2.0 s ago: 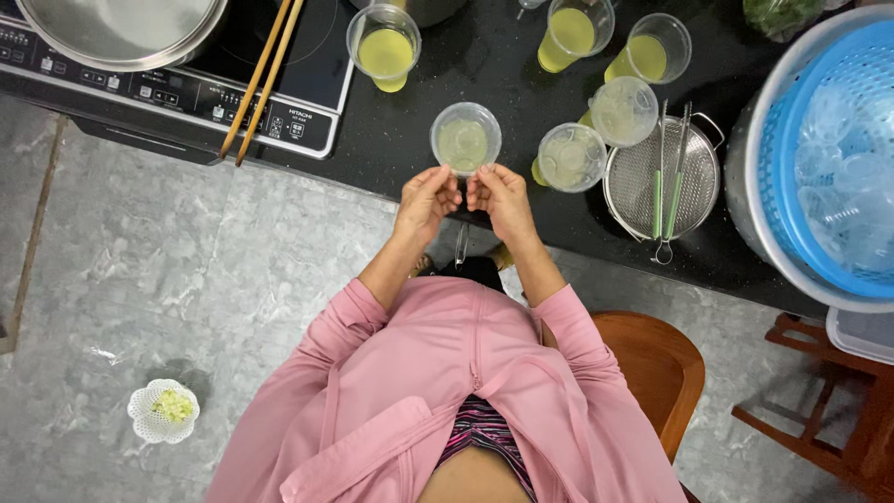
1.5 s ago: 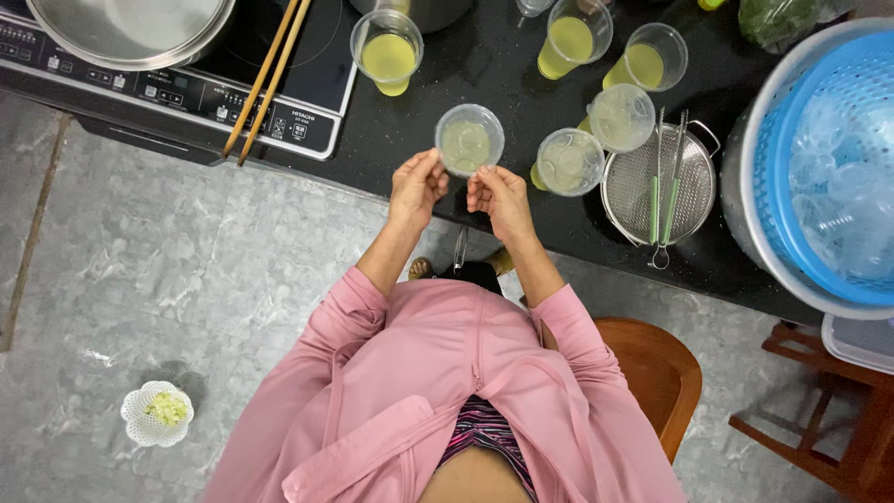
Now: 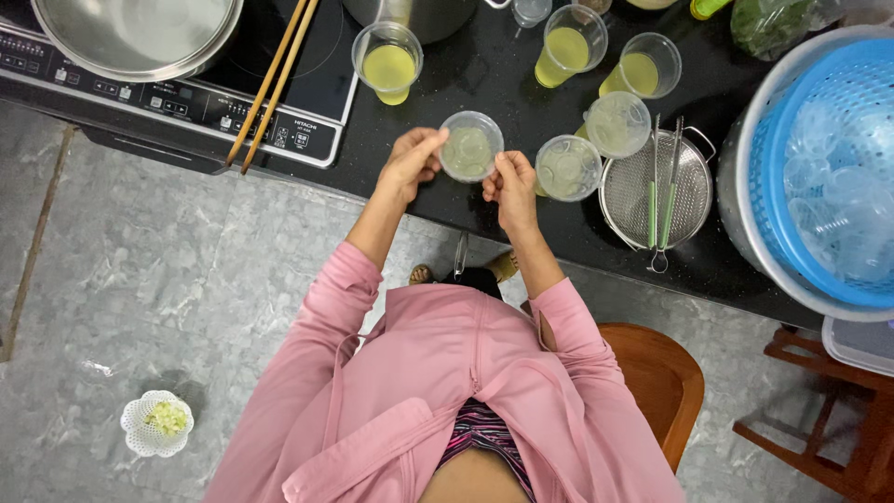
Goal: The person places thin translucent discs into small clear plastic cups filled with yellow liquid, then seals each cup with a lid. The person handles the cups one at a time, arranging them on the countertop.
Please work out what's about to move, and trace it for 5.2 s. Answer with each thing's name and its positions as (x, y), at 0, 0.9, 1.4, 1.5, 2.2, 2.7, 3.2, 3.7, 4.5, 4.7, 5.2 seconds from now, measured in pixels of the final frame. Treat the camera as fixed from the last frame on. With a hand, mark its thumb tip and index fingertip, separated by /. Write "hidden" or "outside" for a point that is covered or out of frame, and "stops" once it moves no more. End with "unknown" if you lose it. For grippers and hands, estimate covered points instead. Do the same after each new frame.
clear plastic cup of yellow liquid: (469, 148) (465, 151) (453, 149) (451, 150) (446, 142) (447, 140) (444, 141) (441, 140) (436, 135) stops
round translucent plastic lid: (469, 145) (465, 148) (453, 148) (452, 147) (446, 139) (447, 137) (444, 138) (442, 137) (436, 132) stops
left hand: (444, 135)/(437, 143) (444, 122)/(437, 134) (424, 138)/(422, 144) (436, 167)/(434, 175) (422, 153)/(423, 163) (436, 158)/(433, 173) (431, 157)/(425, 167) (421, 147)/(415, 158) stops
right hand: (502, 154)/(498, 165) (500, 151)/(496, 171) (480, 166)/(470, 182) (477, 166)/(469, 183) (471, 155)/(470, 171) (469, 157)/(467, 171) (476, 145)/(473, 163) (476, 138)/(474, 160) (470, 119)/(468, 148) (460, 104)/(470, 126) (461, 135)/(463, 144)

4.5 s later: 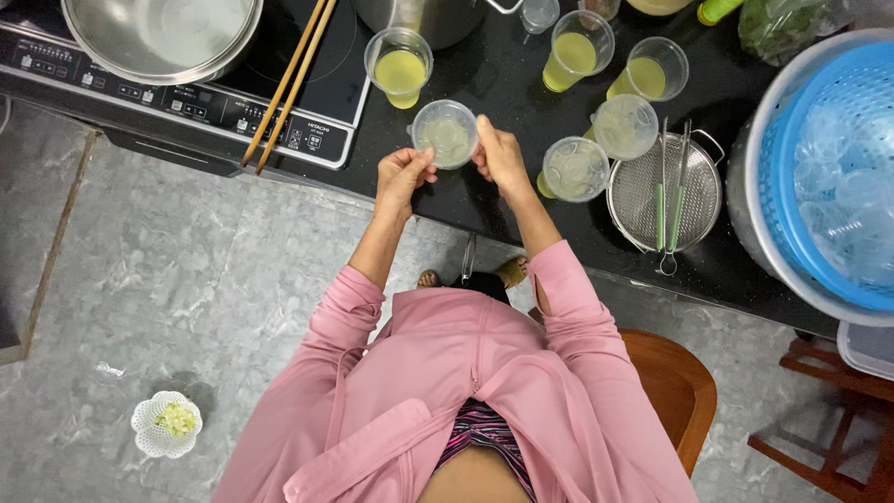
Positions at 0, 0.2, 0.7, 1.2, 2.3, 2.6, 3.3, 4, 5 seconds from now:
clear plastic cup of yellow liquid: (446, 137) (445, 137) (444, 136) (444, 129) (512, 133) (523, 137) (578, 144) stops
round translucent plastic lid: (446, 134) (445, 134) (443, 132) (441, 126) (506, 128) (508, 132) (583, 141) stops
left hand: (429, 150)/(428, 162) (431, 150)/(428, 162) (426, 148)/(425, 160) (446, 176)/(411, 129) (515, 159)/(494, 113) (513, 172)/(500, 123) (510, 188)/(485, 156) (527, 188)/(485, 169) (536, 184)/(508, 157)
right hand: (480, 120)/(478, 150) (470, 106)/(479, 128) (470, 137)/(472, 145) (477, 146)/(474, 142) (486, 190)/(524, 153) (493, 225)/(514, 194) outside (781, 213)/(808, 200) outside

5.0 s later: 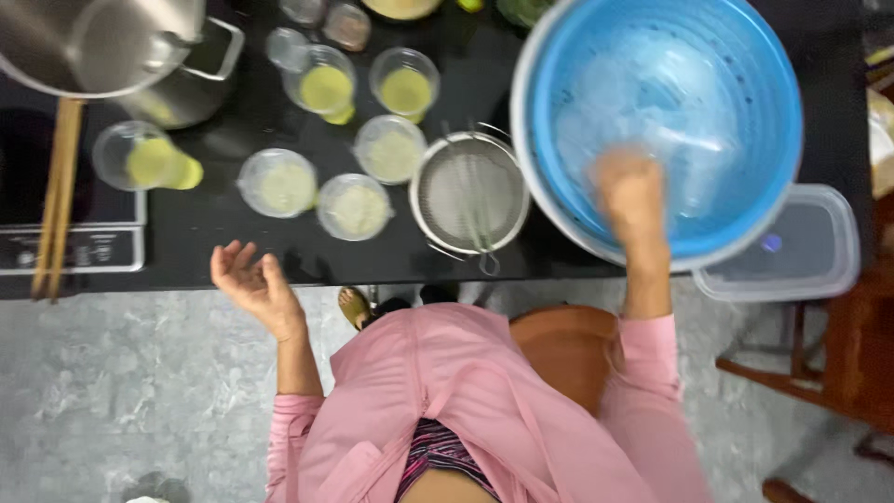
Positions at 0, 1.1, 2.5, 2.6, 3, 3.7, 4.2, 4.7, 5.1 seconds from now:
clear plastic cup of yellow liquid: (147, 159) (147, 159) (190, 262) (185, 266) (191, 266) (195, 256) (200, 253) (201, 243) (192, 241)
round translucent plastic lid: hidden (187, 266) (185, 263) (185, 264) (193, 263) (195, 252) (201, 248) (202, 238) (193, 237)
left hand: (267, 257)/(217, 249) (131, 291)/(90, 270) (224, 303)/(123, 262) (217, 306)/(133, 270) (198, 292)/(173, 277) (196, 283)/(208, 284) (188, 271)/(201, 277) (182, 263)/(197, 270) (209, 266)/(220, 271)
right hand: (756, 163)/(765, 153) (223, 270)/(212, 257) (213, 257)/(203, 240) (210, 254)/(201, 238) (212, 257)/(208, 231) (217, 266)/(220, 237) (216, 263)/(222, 238) (230, 245)/(239, 254) (223, 250)/(228, 266)

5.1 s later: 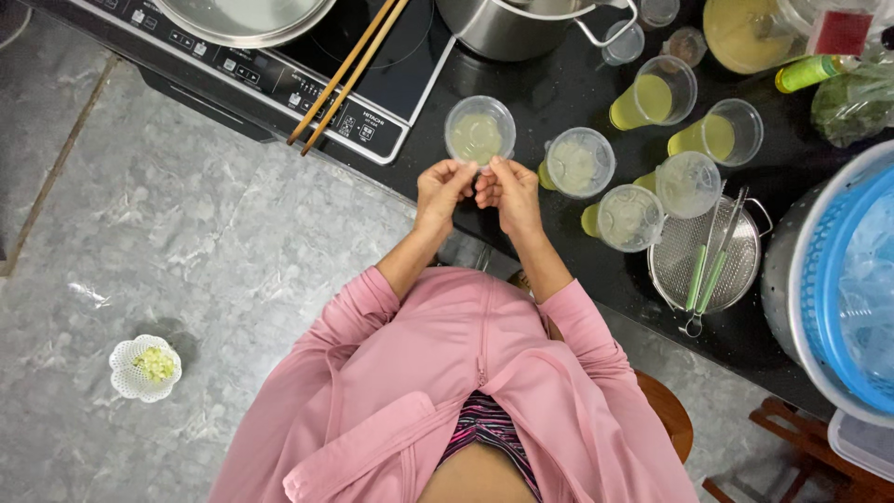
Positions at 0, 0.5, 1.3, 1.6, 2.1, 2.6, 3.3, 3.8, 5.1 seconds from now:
left hand: (468, 162)/(467, 172) (457, 155)/(454, 159) (460, 154)/(455, 161) (453, 144)/(448, 151) (464, 165)/(462, 172) (461, 159)/(457, 169) (463, 156)/(457, 164) (453, 147)/(452, 158) (486, 160)/(458, 110)
right hand: (497, 159)/(485, 173) (505, 154)/(494, 175) (498, 156)/(492, 174) (498, 155)/(486, 173) (498, 157)/(487, 175) (488, 159)/(476, 175) (501, 153)/(488, 171) (507, 145)/(499, 159) (505, 221)/(496, 230)

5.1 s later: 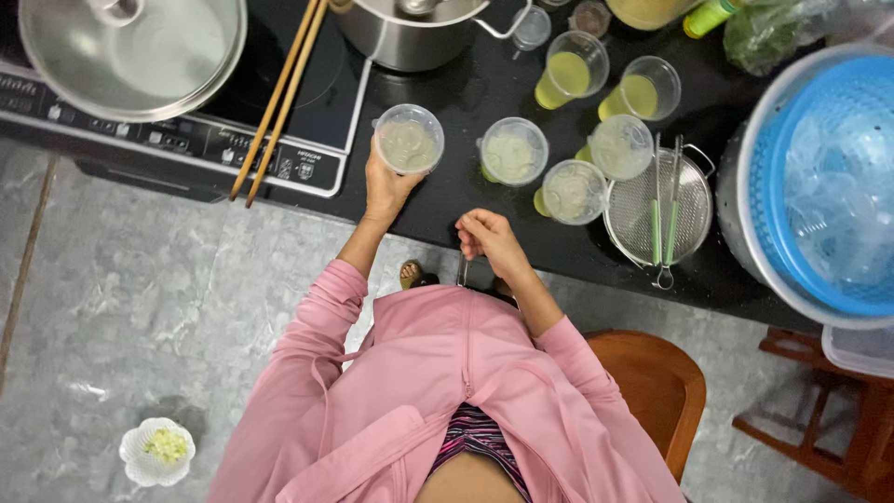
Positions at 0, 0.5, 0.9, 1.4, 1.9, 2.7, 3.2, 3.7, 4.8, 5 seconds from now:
clear plastic cup of yellow liquid: (408, 142) (425, 133) (407, 138) stops
clear plastic cup of yellow liquid: (570, 71) (570, 71) (570, 71) (570, 71) (570, 71) (570, 71) (570, 71) (570, 71) (449, 206) (416, 240)
round translucent plastic lid: (409, 138) (426, 130) (407, 135) stops
round translucent plastic lid: hidden hidden hidden hidden (790, 270) outside (829, 243) (793, 232) (779, 224) (761, 218)
left hand: (432, 163)/(393, 122) (442, 160)/(403, 115) (411, 181)/(361, 148) (406, 183)/(363, 159) (403, 184)/(360, 161) (411, 184)/(374, 160) (421, 185)/(391, 159) (538, 91)/(522, 55) (407, 197)/(417, 189) (376, 240)/(388, 227)
right hand: (465, 216)/(460, 227) (490, 240)/(483, 247) (705, 229)/(689, 232) (748, 292)/(785, 285) (799, 291)/(815, 279) outside (859, 246)/(850, 255) (853, 250)/(857, 257) (818, 234)/(806, 247) (795, 226)/(784, 238)

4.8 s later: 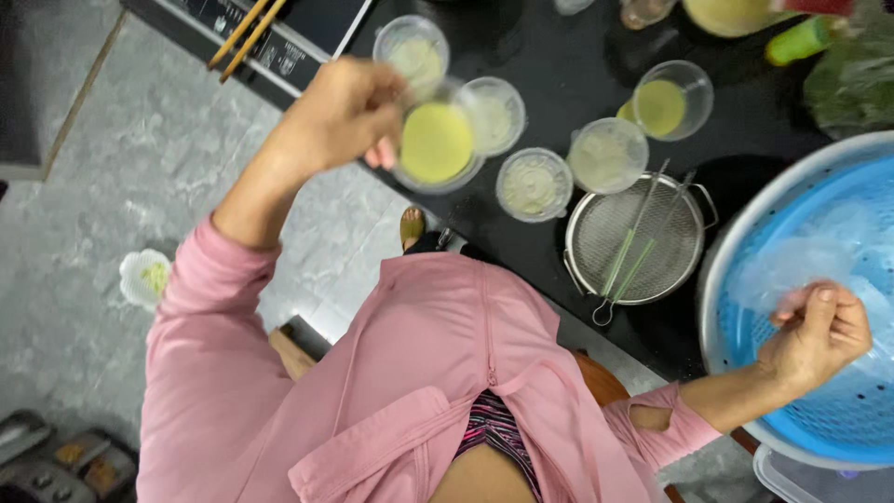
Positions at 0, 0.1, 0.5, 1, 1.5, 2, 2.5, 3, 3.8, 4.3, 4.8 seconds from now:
clear plastic cup of yellow liquid: (437, 138) (398, 166) (396, 152) (420, 159) (454, 160) (472, 160) (471, 150) stops
round translucent plastic lid: (791, 272) (774, 259) (658, 239) (422, 157) (456, 159) (474, 159) (473, 148) stops
left hand: (398, 115)/(412, 110) (358, 154)/(376, 144) (358, 153)/(372, 144) (375, 143)/(388, 137) (433, 181)/(429, 144) (444, 176)/(436, 163) (439, 166)/(444, 181) (447, 167)/(448, 177) (439, 154)/(435, 170) (447, 164)/(442, 172) (439, 155)/(435, 163)
right hand: (826, 296)/(808, 305) (805, 279)/(788, 287) (679, 230)/(674, 230) (456, 168)/(458, 159) (484, 158)/(494, 153) (497, 187)/(495, 190) (491, 179)/(479, 189) (491, 176)/(477, 186) (499, 167)/(489, 179) (490, 171)/(480, 181) (490, 170)/(480, 184)

